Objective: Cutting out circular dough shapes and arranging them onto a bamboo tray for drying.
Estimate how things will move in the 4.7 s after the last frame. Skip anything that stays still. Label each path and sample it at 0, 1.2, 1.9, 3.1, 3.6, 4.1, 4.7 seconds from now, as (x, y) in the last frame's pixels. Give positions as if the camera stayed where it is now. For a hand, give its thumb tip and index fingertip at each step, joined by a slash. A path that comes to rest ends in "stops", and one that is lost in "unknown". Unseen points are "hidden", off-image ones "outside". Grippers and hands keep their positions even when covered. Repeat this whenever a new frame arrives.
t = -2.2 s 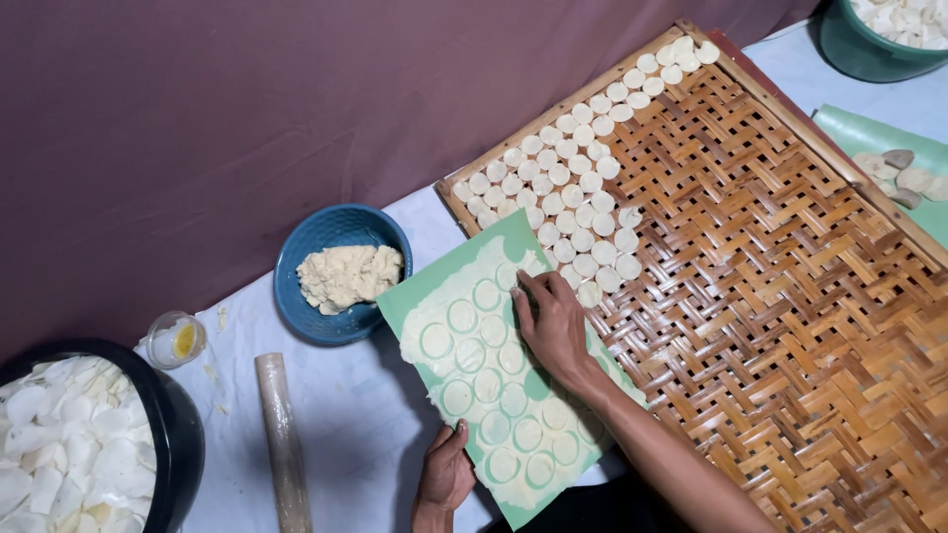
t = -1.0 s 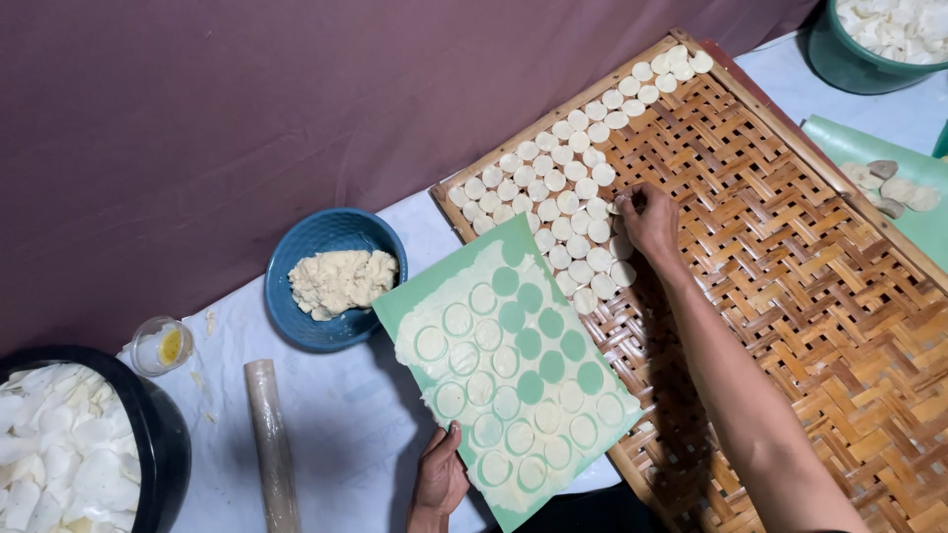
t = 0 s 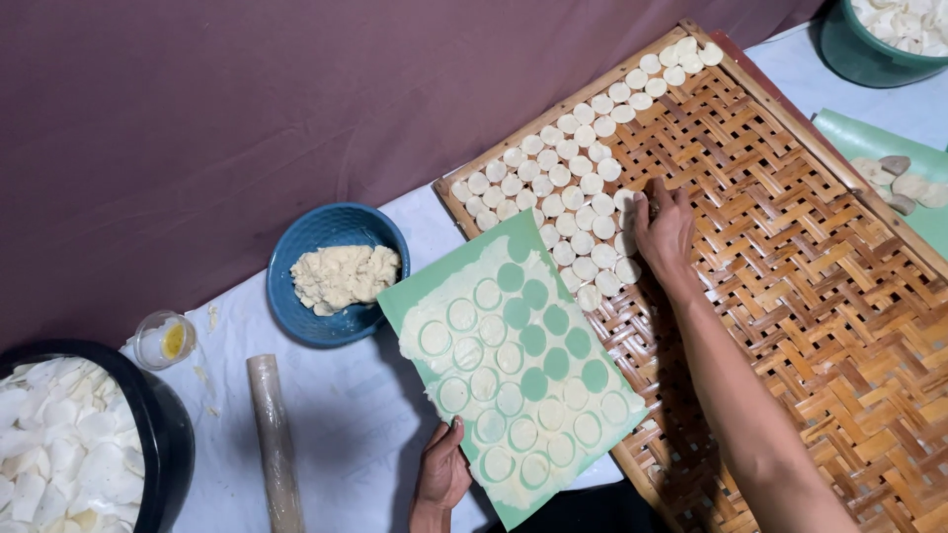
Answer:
green plastic sheet with rolled dough: (508, 367) (516, 368) (518, 367) (515, 365) (518, 356) (526, 341) (534, 337)
round dough disc: (487, 293) (524, 268) (627, 184) stops
round dough disc: (462, 314) (469, 310) (472, 309) (493, 287) (611, 166) (630, 152) (615, 157)
round dough disc: (434, 338) (441, 332) (444, 330) (445, 328) (443, 332) (447, 307) (448, 304)
round dough disc: (510, 357) (513, 356) (515, 355) hidden (515, 358) (519, 335) hidden
round dough disc: (492, 329) (497, 326) (500, 327) hidden (499, 330) (505, 306) hidden
round dough disc: (468, 352) (473, 350) (475, 349) (475, 346) (474, 349) (480, 327) hidden
round dough disc: (453, 394) (458, 388) (459, 389) (458, 385) (455, 390) (463, 366) (480, 362)
round dough disc: (484, 383) (488, 379) (490, 380) (489, 377) (486, 382) (494, 358) hidden
round dough disc: (510, 398) (513, 396) (514, 396) (514, 394) (512, 400) (517, 375) hidden
round dough disc: (492, 426) (494, 422) (494, 423) (494, 419) (491, 425) (497, 400) (513, 397)
left hand: (459, 427)/(466, 423) (463, 420)/(476, 402) (463, 420)/(472, 415) (463, 416)/(471, 422) (460, 423)/(470, 414) (466, 398)/(480, 380) (485, 394)/(500, 381)
right hand: (641, 194)/(649, 183) (534, 263)/(533, 257) (640, 178)/(640, 171) (503, 282)/(499, 268) (617, 165)/(617, 161) (630, 148)/(633, 145) (470, 315)/(454, 290)

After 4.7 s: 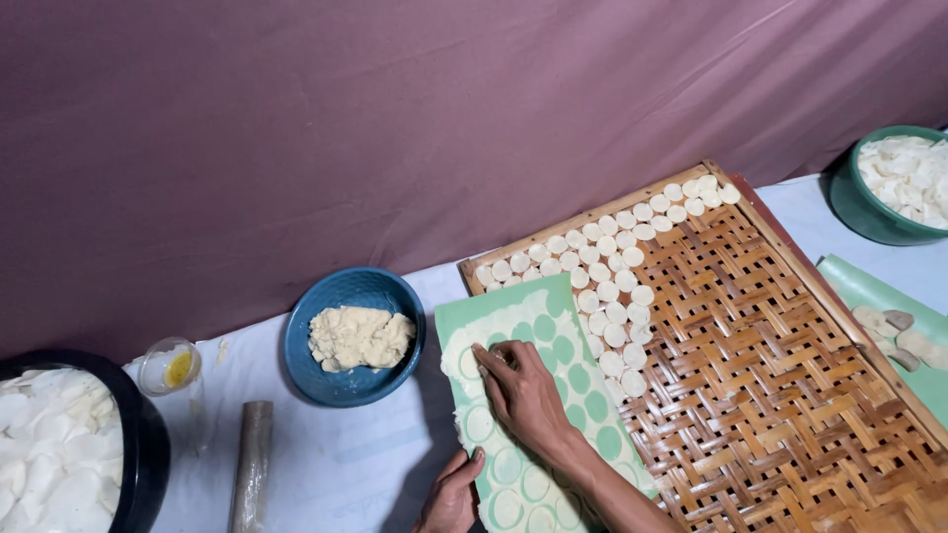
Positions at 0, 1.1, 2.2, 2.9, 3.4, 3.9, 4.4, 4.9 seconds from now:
round dough disc: (472, 361) (645, 277) (653, 264) stops
round dough disc: hidden (527, 403) (543, 392) (579, 376) (654, 250) (655, 243) stops
round dough disc: hidden (519, 372) (529, 363) (526, 362) (523, 362) (525, 361) (530, 358) (544, 355)
right hand: (486, 375)/(475, 349) (650, 275)/(649, 275) (548, 396)/(552, 385) (583, 379)/(580, 366) (653, 249)/(654, 246) (658, 234)/(658, 233) (537, 371)/(536, 353) (537, 367)/(542, 362)

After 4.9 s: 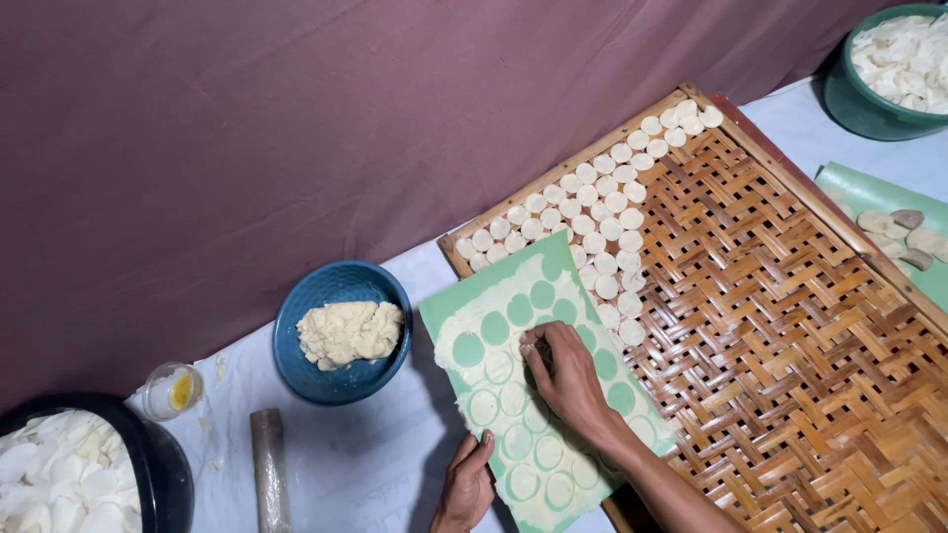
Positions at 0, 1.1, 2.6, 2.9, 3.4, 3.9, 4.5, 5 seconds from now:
green plastic sheet with rolled dough: (542, 382) (550, 386) (539, 397) (541, 398) (530, 403) (540, 401) (539, 400) (550, 400)
round dough disc: (527, 339) (661, 210) stops
round dough disc: (498, 366) (505, 367) (503, 385) (503, 395) (586, 339) (663, 315) stops
round dough disc: (483, 407) (487, 406) (482, 427) (483, 429) (480, 429) (486, 427) (488, 423) (497, 427)
round dough disc: (512, 398) (516, 399) hidden hidden (507, 419) (515, 418) stops
round dough disc: (536, 415) (540, 418) hidden hidden (534, 436) (540, 435) stops
round dough disc: (517, 443) (519, 443) (518, 462) (519, 463) (515, 464) (520, 461) stops
left hand: (488, 438)/(499, 445) (491, 438)/(506, 424) (487, 459)/(502, 454) (488, 460)/(502, 456) (483, 459)/(502, 449) (489, 457)/(506, 451) (492, 456)/(508, 442) (499, 453)/(516, 441)
right hand: (526, 349)/(530, 343) (663, 205)/(669, 204) (513, 387)/(510, 364) (506, 395)/(509, 383) (592, 343)/(593, 329) (665, 314)/(674, 308) (603, 356)/(603, 339) (504, 429)/(499, 411)

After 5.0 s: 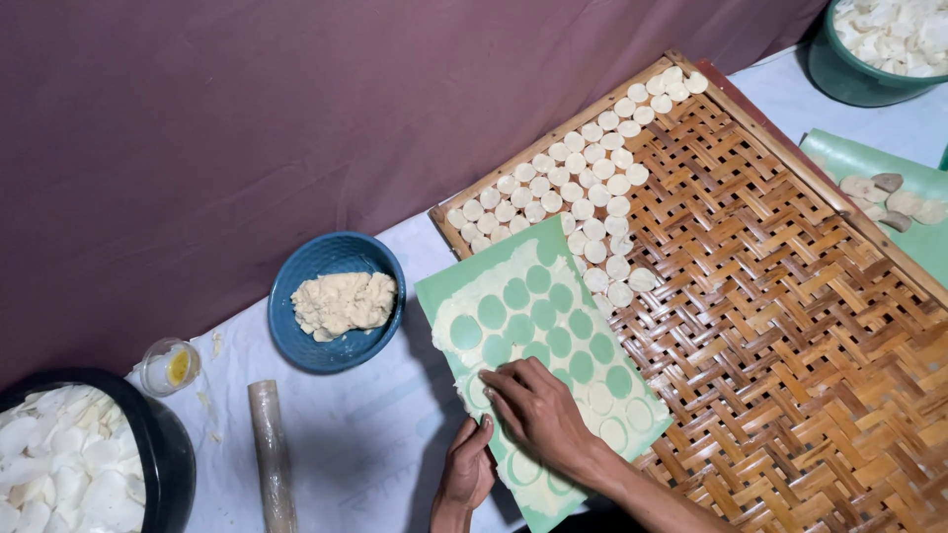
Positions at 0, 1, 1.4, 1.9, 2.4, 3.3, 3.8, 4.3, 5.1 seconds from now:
green plastic sheet with rolled dough: (538, 369) (538, 372) (541, 370) (535, 365) (536, 365) (537, 370) (543, 366) (543, 367) (517, 348)
round dough disc: (481, 388) (615, 277) (646, 253) stops
round dough disc: (508, 382) (512, 382) (514, 380) (510, 374) (513, 374) (561, 335) (646, 228) stops
round dough disc: (531, 399) (534, 399) (536, 397) (534, 392) (535, 392) (538, 392) (537, 389) (538, 391) (523, 380)
round dough disc: (513, 426) (516, 425) (517, 423) (515, 417) (517, 416) (517, 418) (516, 414) (519, 416) (505, 407)
left hand: (488, 421)/(505, 409) (487, 424)/(503, 406) (489, 421)/(505, 403) (486, 418)/(498, 406) (487, 415)/(497, 412) (487, 413)/(505, 392) (487, 411)/(503, 395) (486, 411)/(505, 393) (473, 408)/(490, 384)
right hand: (489, 392)/(484, 376) (617, 277)/(615, 268) (646, 253)/(655, 236) (613, 304)/(612, 295) (516, 377)/(519, 366) (568, 333)/(564, 322) (647, 222)/(648, 221) (663, 224)/(683, 197) (531, 395)/(532, 376)

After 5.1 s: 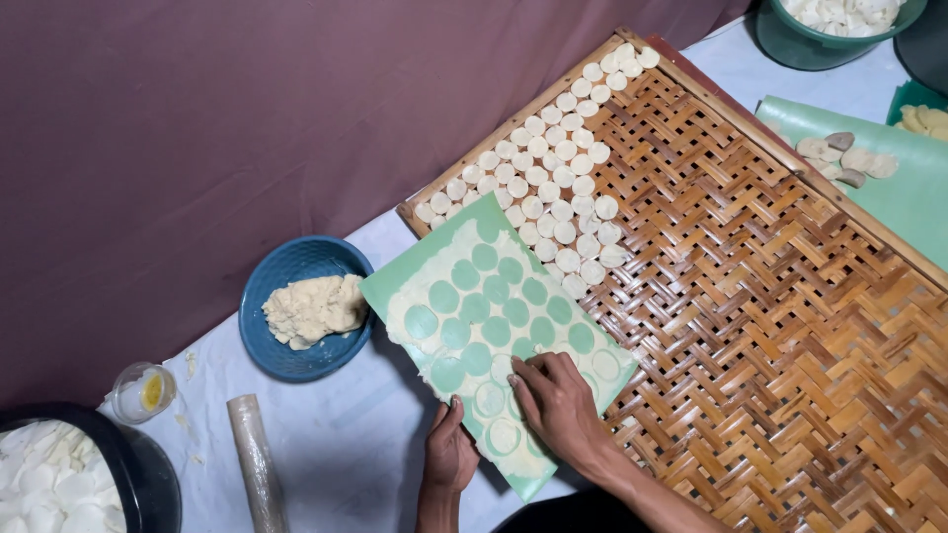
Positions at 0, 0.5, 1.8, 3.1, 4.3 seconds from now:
green plastic sheet with rolled dough: (498, 339) (505, 343) (518, 321) (520, 317) (518, 309)
round dough disc: (505, 369) (516, 362) (606, 204) (592, 207) (592, 218)
round dough disc: (490, 398) (496, 401) (498, 370) (496, 366) (493, 364)
left hand: (459, 402)/(474, 377) (464, 403)/(479, 382) (467, 367)/(489, 350) (447, 355)/(477, 334) (449, 355)/(481, 330)
right hand: (514, 382)/(514, 364) (521, 364)/(520, 353) (615, 201)/(611, 197) (603, 204)/(596, 199) (504, 371)/(503, 354)

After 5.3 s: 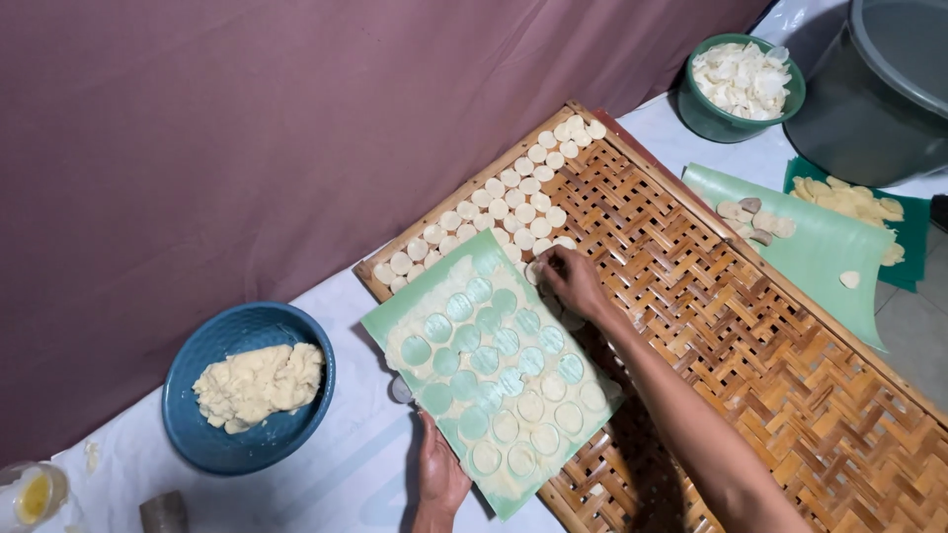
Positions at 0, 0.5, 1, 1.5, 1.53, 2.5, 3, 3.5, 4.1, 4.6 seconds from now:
round dough disc: (536, 271) (574, 226) (578, 222) (578, 222) (578, 222) hidden hidden hidden hidden hidden
round dough disc: (552, 386) (552, 385) (556, 382) (557, 378) (556, 378) (576, 225) (580, 214) stops
right hand: (539, 266)/(541, 263) (582, 222)/(587, 224) (572, 263)/(577, 261) (558, 384)/(567, 375) (559, 384)/(566, 376) (571, 223)/(573, 222) (583, 204)/(586, 203) (590, 200)/(590, 200) (585, 202)/(586, 201) (586, 206)/(586, 205)

